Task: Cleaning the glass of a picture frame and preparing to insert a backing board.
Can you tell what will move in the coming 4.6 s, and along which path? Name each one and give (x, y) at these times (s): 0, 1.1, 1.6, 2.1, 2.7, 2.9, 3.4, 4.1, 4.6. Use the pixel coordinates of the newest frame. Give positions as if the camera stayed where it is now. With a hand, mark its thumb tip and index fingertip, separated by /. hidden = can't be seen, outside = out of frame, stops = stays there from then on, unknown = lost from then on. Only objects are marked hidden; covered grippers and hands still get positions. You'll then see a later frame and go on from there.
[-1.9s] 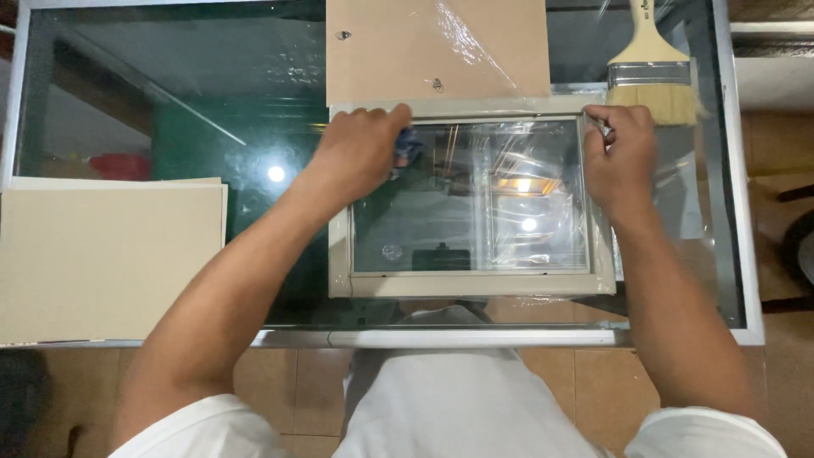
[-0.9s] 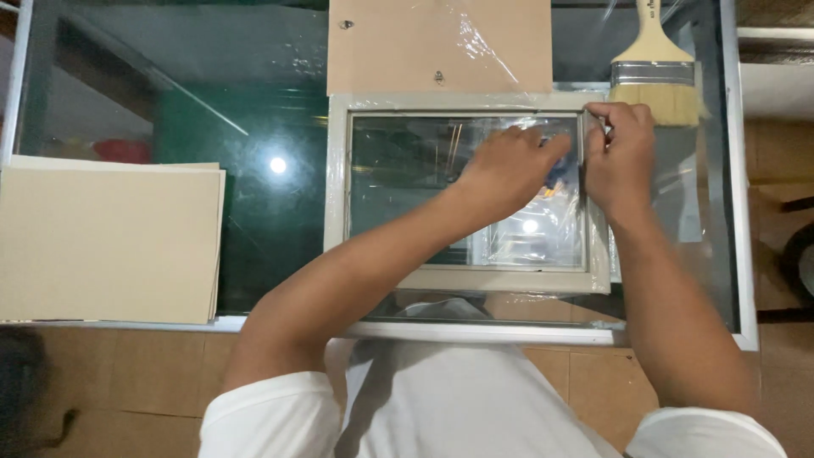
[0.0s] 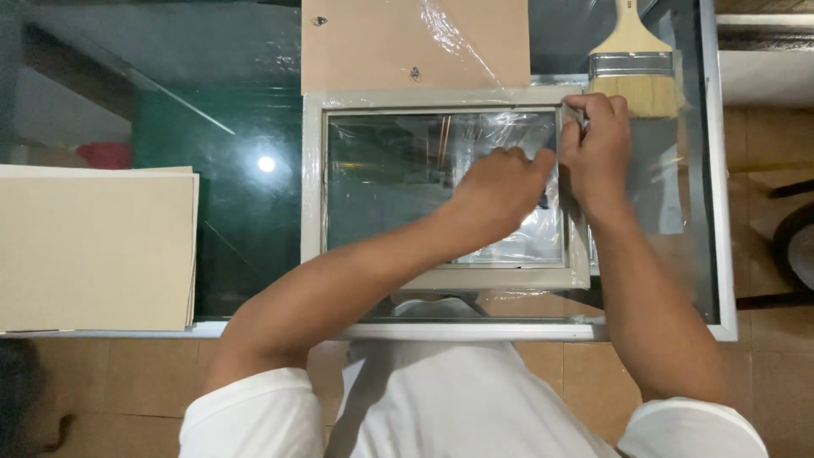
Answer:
blue cleaning rag: (544, 193) (375, 215) (578, 228) (357, 231) (390, 149) (477, 146) (507, 150) (318, 100) (326, 125)
cream picture frame with glass: (444, 188) (451, 190) (445, 188) (450, 187) (444, 189) (444, 189) (436, 188) (431, 178) (431, 181)
left hand: (519, 188)/(531, 170) (358, 217)/(366, 190) (557, 218)/(574, 197) (331, 233)/(342, 211) (381, 163)/(364, 129) (456, 164)/(448, 132) (413, 140)/(428, 92) (294, 87)/(295, 82) (299, 90)/(298, 84)
right hand: (569, 122)/(569, 104) (577, 121)/(573, 102) (578, 123)/(573, 99) (577, 120)/(573, 99) (572, 119)/(566, 101) (573, 120)/(566, 102) (500, 178)/(497, 129) (332, 106)/(334, 91) (331, 143)/(325, 121)

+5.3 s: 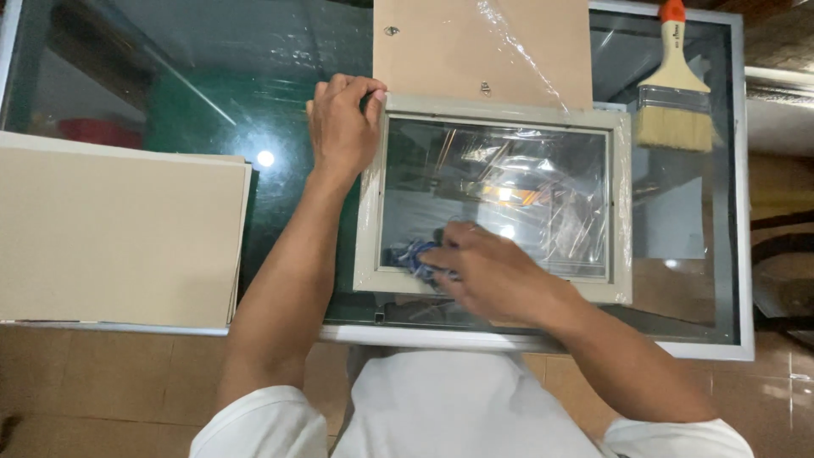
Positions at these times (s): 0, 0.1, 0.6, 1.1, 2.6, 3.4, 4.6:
blue cleaning rag: (421, 260) (473, 231) (391, 161) (588, 150) (556, 183) (539, 213) (420, 228)
left hand: (376, 96)/(380, 91) (378, 98)/(382, 91) (387, 102)/(384, 98) (400, 115)/(385, 98) (408, 117)/(382, 100) (405, 116)/(380, 99) (402, 112)/(377, 98)
right hand: (445, 277)/(426, 257) (495, 246)/(486, 226) (389, 191)/(395, 162) (598, 155)/(602, 148) (548, 200)/(554, 178) (549, 232)/(537, 216) (424, 247)/(418, 233)

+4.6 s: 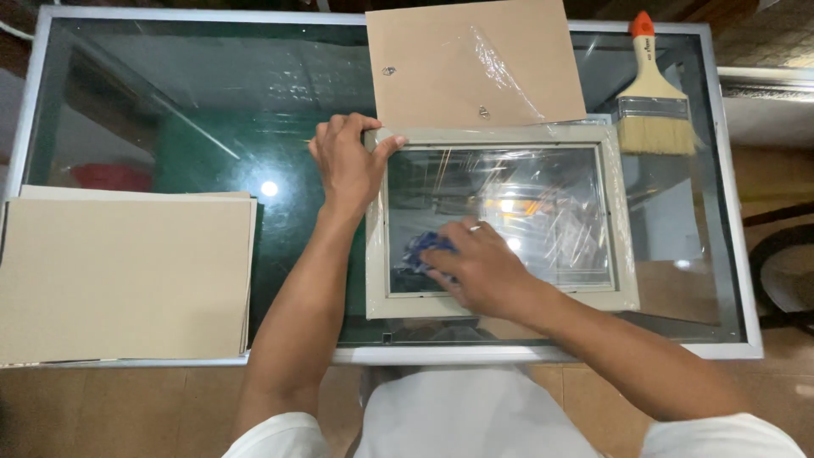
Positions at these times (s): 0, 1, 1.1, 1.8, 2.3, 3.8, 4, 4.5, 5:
blue cleaning rag: (426, 252) (422, 158) (452, 161) (584, 239) (485, 241) hidden (708, 243) stops
wide paintbrush with orange tip: (651, 89) (651, 89) (651, 89) hidden hidden (651, 86) (670, 82) (561, 265) (494, 245)
left hand: (402, 142)/(377, 130) (394, 137)/(378, 130) (397, 138)/(378, 129) (403, 141)/(382, 131) (406, 144)/(382, 134) (410, 148)/(381, 125) (397, 134)/(382, 137) (454, 108)/(454, 74) (374, 123)/(373, 124)
right hand: (431, 271)/(424, 258) (432, 174)/(435, 165) (462, 177)/(457, 167) (596, 256)/(588, 247) (490, 263)/(484, 247) (609, 108)/(678, 67) (616, 97)/(701, 62) (563, 296)/(533, 274) (476, 272)/(466, 246)

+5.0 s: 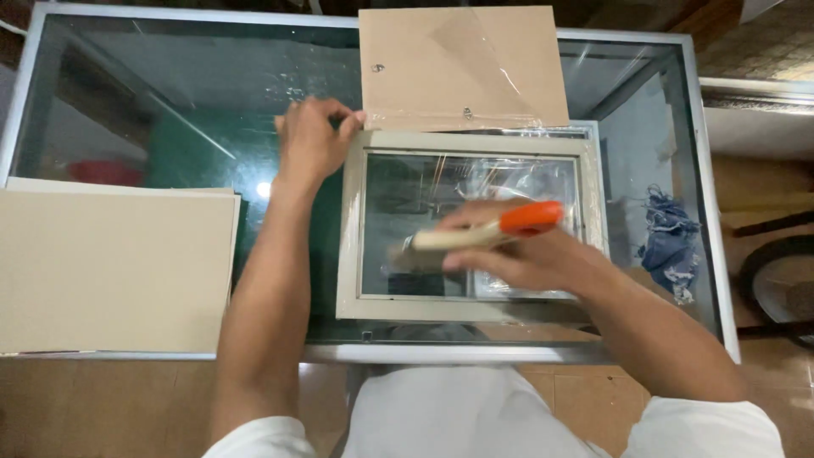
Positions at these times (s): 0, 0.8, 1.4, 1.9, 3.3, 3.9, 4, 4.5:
wide paintbrush with orange tip: (460, 239) (432, 311) (642, 136) (440, 188) (645, 172) (632, 57) (614, 62) (554, 44)
right hand: (445, 266)/(437, 241) (425, 338)/(395, 316) (645, 139)/(644, 128) (441, 203)/(429, 176) (659, 186)/(636, 165) (636, 78)/(633, 47) (608, 86)/(603, 55) (554, 45)/(543, 26)

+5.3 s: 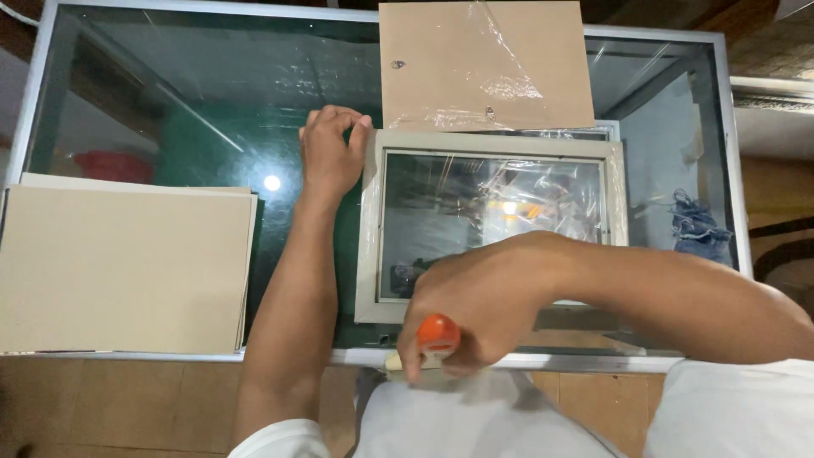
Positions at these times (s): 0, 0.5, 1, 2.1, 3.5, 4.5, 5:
wide paintbrush with orange tip: (432, 354) (462, 75) (668, 121) (394, 206) (463, 272) (583, 340) (649, 326)
left hand: (364, 122)/(363, 127) (371, 120)/(368, 121) (368, 123)/(366, 122) (381, 131)/(370, 131) stops
right hand: (459, 361)/(423, 379) (449, 91)/(438, 52) (663, 123)/(694, 133) (384, 217)/(373, 210) (472, 291)/(455, 269) (591, 360)/(571, 342) (652, 353)/(621, 326)

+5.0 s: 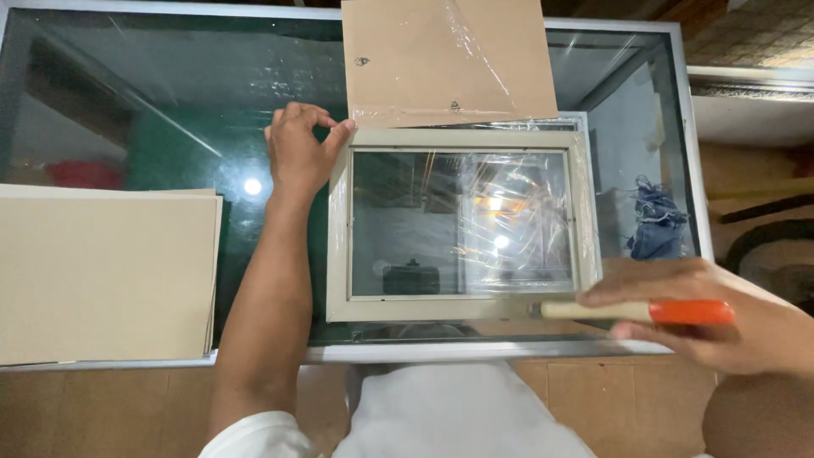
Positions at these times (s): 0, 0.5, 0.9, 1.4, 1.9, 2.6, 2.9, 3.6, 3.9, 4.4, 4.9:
wide paintbrush with orange tip: (610, 310) (484, 220) (528, 235) (340, 187) (402, 187) (528, 127) (217, 120) (396, 64) (423, 164) (476, 142) (524, 154)
left hand: (348, 127)/(332, 135) (482, 226)/(501, 193) (528, 238)/(530, 218) (357, 186)/(357, 161) (409, 194)/(414, 176) (529, 132)/(537, 114) (227, 119)/(231, 100) (404, 97)/(416, 79) (428, 171)/(434, 159) (477, 151)/(489, 147) (532, 154)/(537, 160)
right hand: (614, 336)/(585, 312) (636, 176)/(629, 103) (610, 148)/(576, 121) (613, 147)/(590, 114) (635, 148)/(604, 119) (649, 156)/(621, 116) (629, 151)/(608, 118) (611, 156)/(604, 119) (615, 158)/(608, 119) (614, 163)/(607, 125) (629, 158)/(606, 121)

